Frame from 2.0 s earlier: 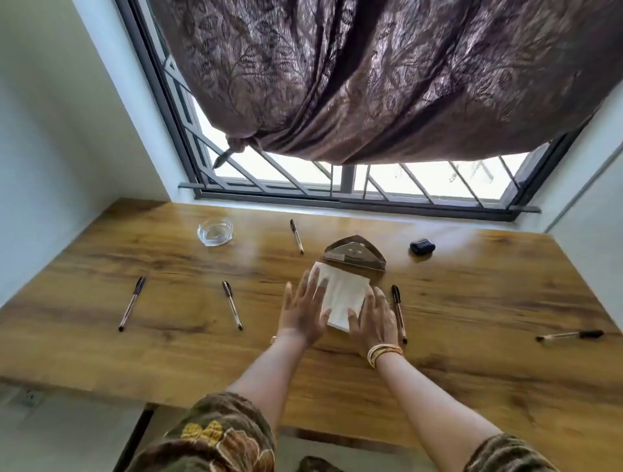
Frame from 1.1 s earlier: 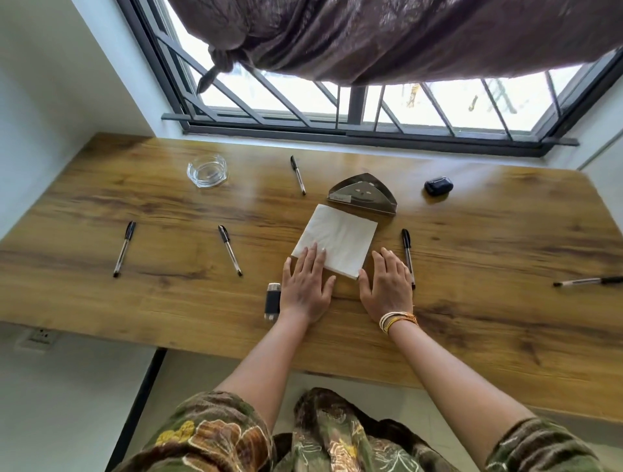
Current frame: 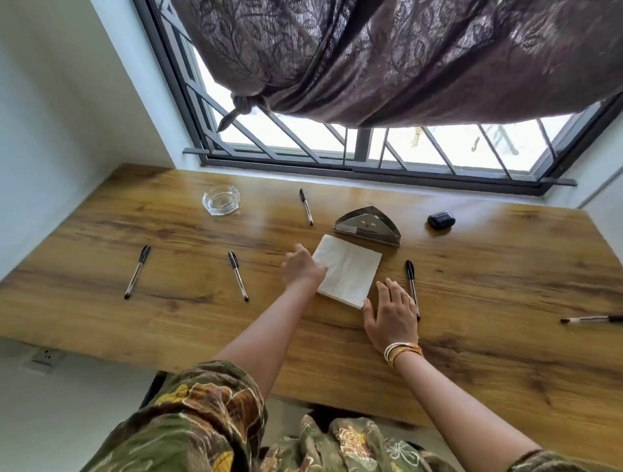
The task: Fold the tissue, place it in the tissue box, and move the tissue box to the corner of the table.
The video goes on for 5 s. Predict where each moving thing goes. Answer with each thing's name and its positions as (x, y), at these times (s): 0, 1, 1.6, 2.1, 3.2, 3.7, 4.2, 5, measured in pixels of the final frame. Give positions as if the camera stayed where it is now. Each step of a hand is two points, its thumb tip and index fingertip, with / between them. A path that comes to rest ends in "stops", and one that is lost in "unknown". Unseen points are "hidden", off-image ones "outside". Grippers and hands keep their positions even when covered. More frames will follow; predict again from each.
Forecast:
white paper tissue: (346, 270) (343, 259) (330, 251) (320, 251) (364, 196) (368, 210) (369, 214) (351, 208)
metal smiley-face tissue holder: (368, 226) (368, 226) (368, 226) (368, 226) (368, 226) (368, 226) (367, 226) (350, 221)
left hand: (328, 266)/(302, 254) (322, 241)/(327, 260) (320, 230)/(330, 254) (327, 248)/(325, 248) (350, 209)/(346, 197) (346, 218)/(342, 213) (342, 230)/(343, 213) (329, 227)/(328, 224)
right hand: (366, 303)/(380, 287) (333, 278)/(338, 272) (342, 264)/(348, 260) (337, 263)/(355, 270) (393, 208)/(400, 202) (395, 226)/(402, 220) (397, 242)/(402, 225) (373, 235)/(379, 231)

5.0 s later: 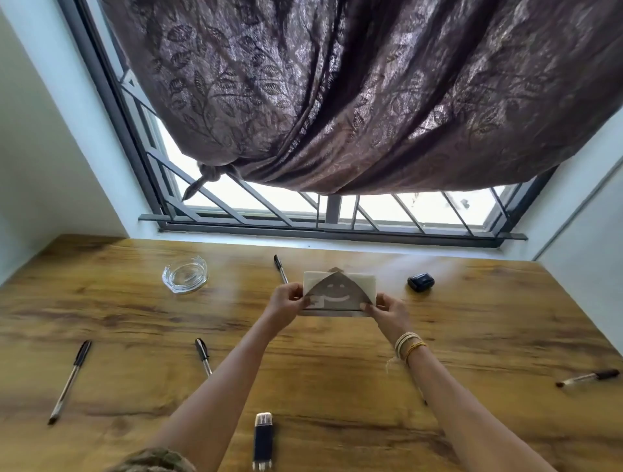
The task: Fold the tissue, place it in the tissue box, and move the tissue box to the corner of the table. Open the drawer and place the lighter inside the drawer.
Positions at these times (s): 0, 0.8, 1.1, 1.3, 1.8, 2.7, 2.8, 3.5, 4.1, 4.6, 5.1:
white paper tissue: (340, 283) (174, 301) (84, 290) (62, 280) (25, 252) stops
metal smiley-face tissue holder: (337, 294) (171, 314) (78, 298) (56, 288) (25, 260) (33, 256) (31, 257) (30, 262) stops
left hand: (313, 301)/(312, 296) (146, 335)/(149, 327) (43, 317)/(44, 312) (20, 305)/(21, 299) (8, 273)/(2, 268) (21, 278)/(10, 275) (25, 280)/(9, 277) (121, 348)/(112, 333) outside/(212, 457) outside outside
right hand: (361, 306)/(365, 301) (211, 306)/(214, 300) (117, 292)/(122, 285) (99, 288)/(110, 275) (104, 295)/(110, 281) (109, 301)/(105, 292) (108, 303)/(104, 293) (152, 351)/(153, 333) outside outside outside

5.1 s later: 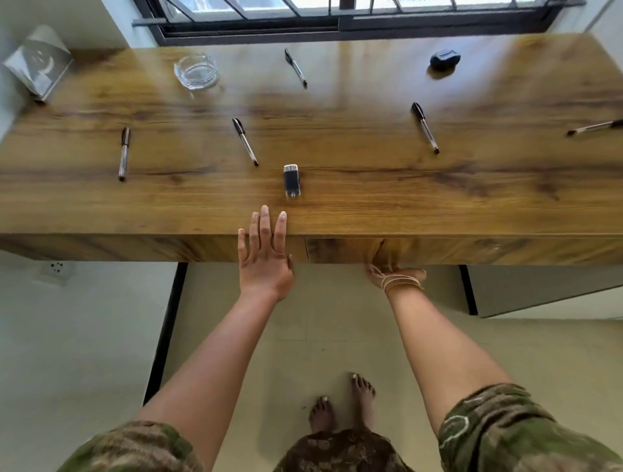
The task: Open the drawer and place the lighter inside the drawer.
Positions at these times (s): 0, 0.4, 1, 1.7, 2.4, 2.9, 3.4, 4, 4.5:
wooden drawer: (467, 250) (481, 264) (502, 304) (507, 329) (497, 350) (472, 329) stops
left hand: (286, 256)/(277, 211) (283, 262)/(278, 211) (366, 315)/(355, 278) (386, 425)/(383, 402) outside outside/(331, 459) (205, 354)/(196, 312) (201, 236)/(191, 204) (224, 238)/(208, 196)
right hand: (419, 267)/(388, 252) (430, 288)/(393, 274) (463, 346)/(442, 337) (413, 430)/(419, 391) outside outside/(389, 429) (247, 341)/(263, 295) (255, 204)/(276, 185) (279, 182)/(300, 183)

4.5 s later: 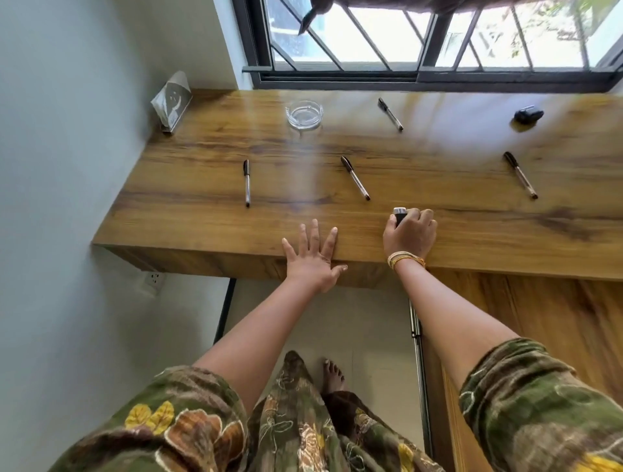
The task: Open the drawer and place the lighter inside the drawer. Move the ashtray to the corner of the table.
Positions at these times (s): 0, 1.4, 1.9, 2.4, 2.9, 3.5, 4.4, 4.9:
black and silver lighter: (400, 216) (456, 292) (454, 294) stops
clear glass ashtray: (304, 114) (304, 114) (304, 114) (304, 114) (304, 114) (301, 110) (163, 148) (159, 147)
left hand: (345, 263)/(331, 224) (357, 314)/(362, 254) (350, 317)/(359, 257) (307, 258)/(308, 227) (301, 162)/(293, 142) (235, 135)/(225, 123) (158, 181)/(141, 175) (157, 179)/(148, 177)
right hand: (394, 216)/(410, 217) (446, 291)/(458, 295) (438, 289)/(437, 277) (354, 238)/(356, 224) (322, 127)/(330, 122) (312, 107)/(314, 108) (168, 139)/(174, 138) (173, 132)/(181, 139)

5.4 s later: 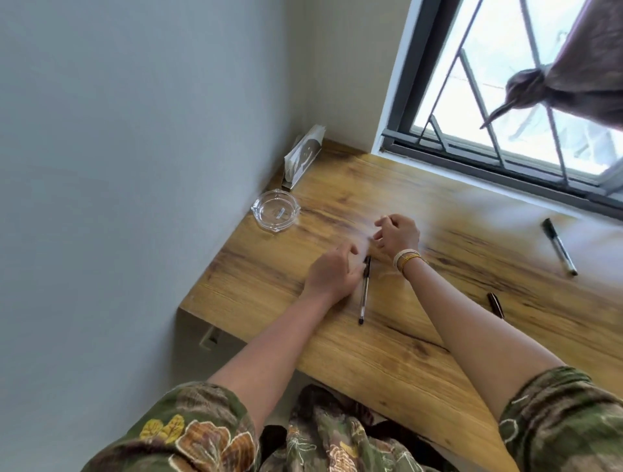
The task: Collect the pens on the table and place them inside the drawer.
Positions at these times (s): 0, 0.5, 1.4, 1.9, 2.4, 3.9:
clear pen with black cap: (365, 289) (368, 288) (451, 307) (477, 316) (479, 283) (521, 287)
clear pen with black cap: (496, 307) (496, 307) (491, 320) (478, 308) (477, 279) (517, 289)
clear pen with black cap: (560, 246) (560, 246) (560, 246) (560, 246) (560, 246) (519, 292)
left hand: (362, 265)/(351, 255) (374, 288)/(362, 292) (457, 309)/(457, 302) (487, 320)/(485, 315) (493, 290)/(484, 283) (539, 299)/(530, 292)
right hand: (385, 218)/(374, 226) (411, 261)/(403, 271) (492, 312)/(492, 316) (487, 300)/(489, 308) (503, 278)/(499, 277) (552, 308)/(549, 302)

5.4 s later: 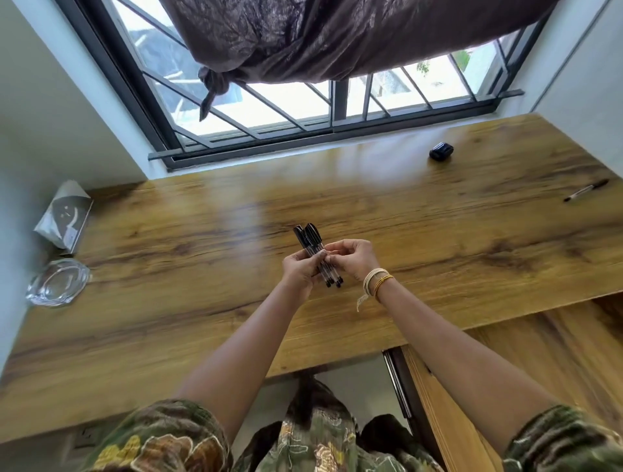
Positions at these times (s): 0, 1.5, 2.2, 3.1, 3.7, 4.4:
clear pen with black cap: (311, 256) (381, 200) (423, 177) (417, 201) (339, 252) (350, 293)
clear pen with black cap: (318, 256) (385, 200) (428, 179) (420, 202) (344, 252) (356, 294)
clear pen with black cap: (322, 255) (391, 199) (434, 178) (425, 201) (348, 254) (363, 297)
clear pen with black cap: (326, 253) (392, 202) (431, 183) (425, 204) (351, 252) (366, 288)
clear pen with black cap: (586, 190) (586, 190) (590, 179) (455, 189) (353, 249) (373, 301)
left hand: (327, 255)/(325, 253) (399, 200)/(394, 198) (436, 181)/(433, 181) (429, 204)/(426, 203) (354, 257)/(354, 253) (374, 300)/(372, 291)
right hand: (325, 262)/(324, 252) (433, 202)/(426, 197) (538, 183)/(558, 184) (447, 211)/(450, 203) (357, 264)/(356, 255) (396, 317)/(369, 330)

